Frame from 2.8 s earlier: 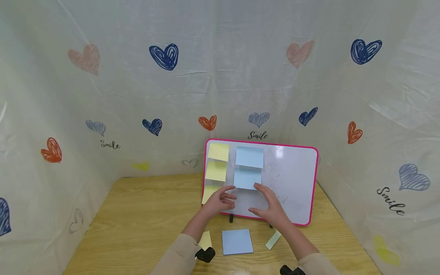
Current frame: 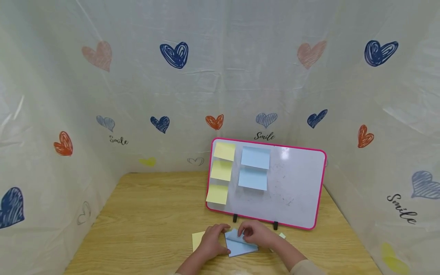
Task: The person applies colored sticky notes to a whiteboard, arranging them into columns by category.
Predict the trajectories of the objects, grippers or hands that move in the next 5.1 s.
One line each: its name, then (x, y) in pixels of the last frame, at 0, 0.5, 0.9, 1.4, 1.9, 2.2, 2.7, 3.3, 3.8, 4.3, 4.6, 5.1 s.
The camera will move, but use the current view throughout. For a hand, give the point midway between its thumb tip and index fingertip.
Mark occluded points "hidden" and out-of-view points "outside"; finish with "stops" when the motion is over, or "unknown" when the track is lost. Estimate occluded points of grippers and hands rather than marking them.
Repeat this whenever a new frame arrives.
light blue sticky note: (239, 238) (240, 235) (242, 233) (245, 231) (245, 229) (246, 228) (248, 225) (250, 221) (253, 220) (255, 218) (257, 217) (259, 216)
right hand: (239, 241) (239, 240) (240, 237) (242, 234) (243, 231) (244, 229) (247, 226) (251, 221) (253, 219) (256, 216) (258, 216) (261, 214)

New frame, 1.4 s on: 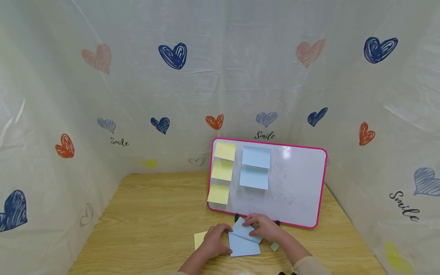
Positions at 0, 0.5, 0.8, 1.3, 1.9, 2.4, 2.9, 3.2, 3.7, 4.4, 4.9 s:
light blue sticky note: (246, 231) (247, 229) (248, 227) (249, 225) (251, 221) (254, 219) (256, 217) (258, 217) (260, 215) (250, 210) (248, 210)
left hand: (230, 245) (231, 245) (231, 245) (230, 245) (230, 245) (230, 245) (230, 245) (230, 245) (231, 244) (239, 211) (240, 211)
right hand: (244, 233) (244, 231) (245, 229) (248, 226) (252, 221) (254, 219) (258, 216) (260, 215) (263, 213) (256, 214) (251, 218)

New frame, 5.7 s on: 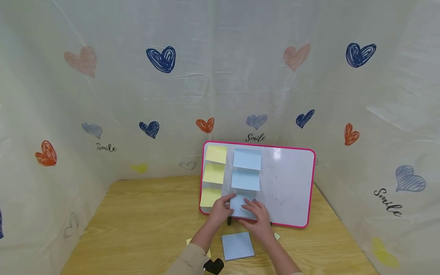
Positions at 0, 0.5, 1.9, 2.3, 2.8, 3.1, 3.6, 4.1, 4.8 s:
narrow pale green note pad: (277, 236) (277, 236) (277, 236) (277, 236) (277, 236) (277, 236) (277, 236) (270, 240) (264, 243)
left hand: (234, 205) (233, 203) (233, 203) (231, 205) (231, 211) (236, 219) (252, 232) (258, 244) (260, 251)
right hand: (239, 216) (235, 215) (246, 216) (250, 217) (256, 220) (260, 226) (265, 241) (269, 242) (263, 246)

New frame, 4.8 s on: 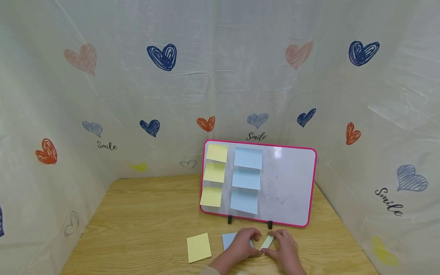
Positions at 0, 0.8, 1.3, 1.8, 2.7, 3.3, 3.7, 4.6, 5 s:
narrow pale green sticky note: (267, 242) (269, 240) (268, 243) (268, 240) (269, 231) (271, 228) (272, 225) (274, 218) (275, 211)
right hand: (263, 245) (266, 242) (267, 243) (267, 243) (270, 230) (271, 225) (272, 223) (275, 216) (277, 210)

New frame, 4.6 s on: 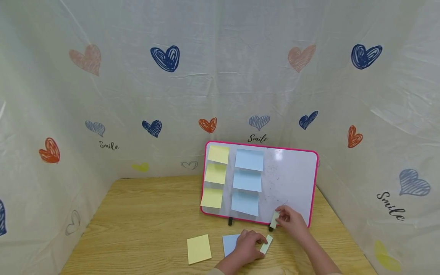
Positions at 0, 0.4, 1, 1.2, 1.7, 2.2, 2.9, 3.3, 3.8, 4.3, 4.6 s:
narrow pale green sticky note: (274, 220) (276, 213) (279, 198) (280, 192) (278, 177) (278, 168) (276, 165) stops
left hand: (265, 254) (264, 248) (270, 225) (272, 214) (269, 184) (269, 166) (271, 163) (273, 163) stops
right hand: (275, 219) (278, 213) (281, 201) (282, 196) (280, 181) (278, 172) (276, 168) (276, 169) (275, 171) (279, 177) (281, 183)

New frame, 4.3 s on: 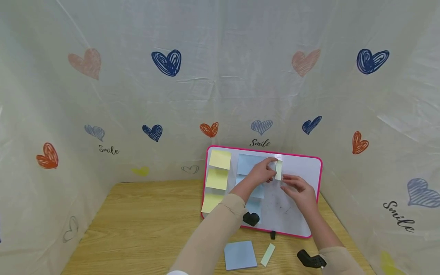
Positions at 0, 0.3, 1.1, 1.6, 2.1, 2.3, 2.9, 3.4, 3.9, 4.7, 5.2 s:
left hand: (277, 167) (278, 167) (282, 169) (281, 177) (278, 193) (277, 198) (271, 218) (265, 242) (262, 258) (261, 263) (263, 263)
right hand: (282, 183) (284, 190) (283, 204) (283, 208) (282, 215) (281, 218) (279, 233) (272, 248) (265, 260) (264, 261) (265, 257)

